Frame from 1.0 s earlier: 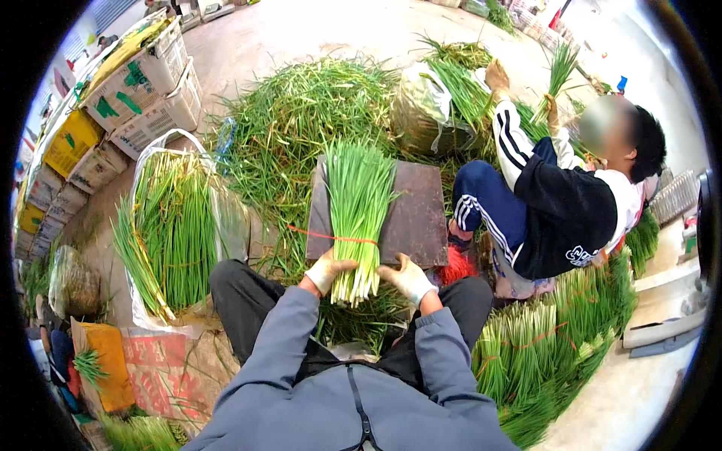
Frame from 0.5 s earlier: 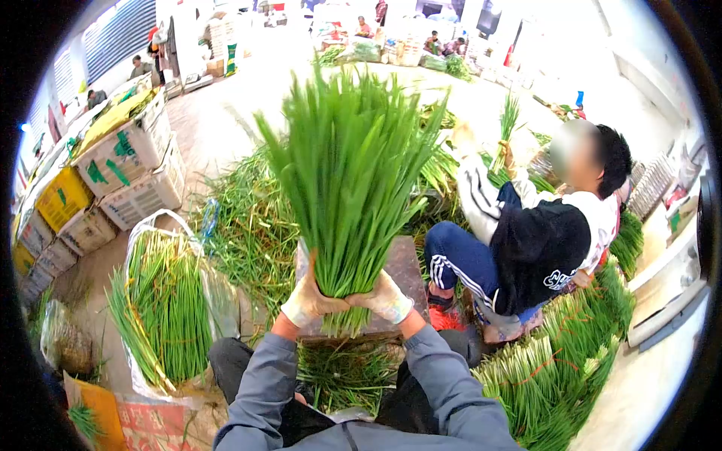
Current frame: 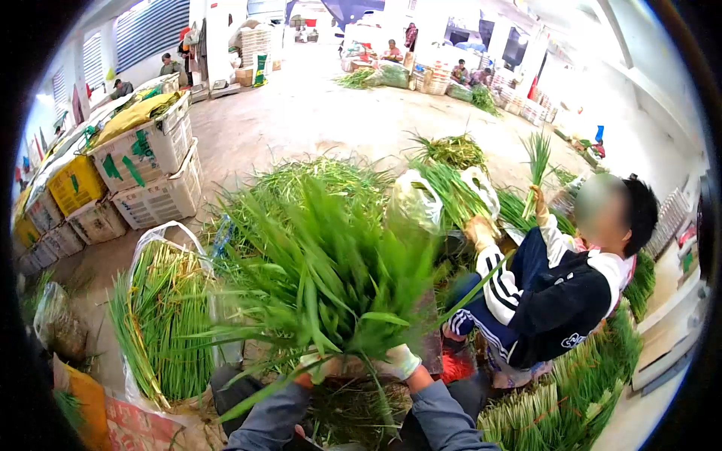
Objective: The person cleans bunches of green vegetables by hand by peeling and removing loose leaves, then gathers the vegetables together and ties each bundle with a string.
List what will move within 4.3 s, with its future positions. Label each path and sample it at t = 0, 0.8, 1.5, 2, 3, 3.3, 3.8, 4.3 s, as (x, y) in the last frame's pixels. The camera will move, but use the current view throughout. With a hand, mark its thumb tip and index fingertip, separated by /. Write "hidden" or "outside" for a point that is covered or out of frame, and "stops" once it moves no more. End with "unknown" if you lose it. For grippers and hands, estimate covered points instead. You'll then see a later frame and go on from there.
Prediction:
tied bundle of green chives: (336, 288) (387, 315) (385, 317) (381, 318) (386, 318) (381, 334) (362, 349) outside
left hand: (362, 365)/(360, 341) (381, 348)/(361, 319) (336, 368)/(332, 324) (345, 374)/(337, 336) (352, 359)/(349, 349) (351, 362)/(344, 353) (324, 387)/(320, 371) outside
right hand: (372, 339)/(360, 330) (367, 367)/(374, 362) (361, 362)/(362, 360) (368, 354)/(370, 351) (343, 343)/(351, 347) (337, 341)/(339, 355) (347, 447)/(355, 430) outside

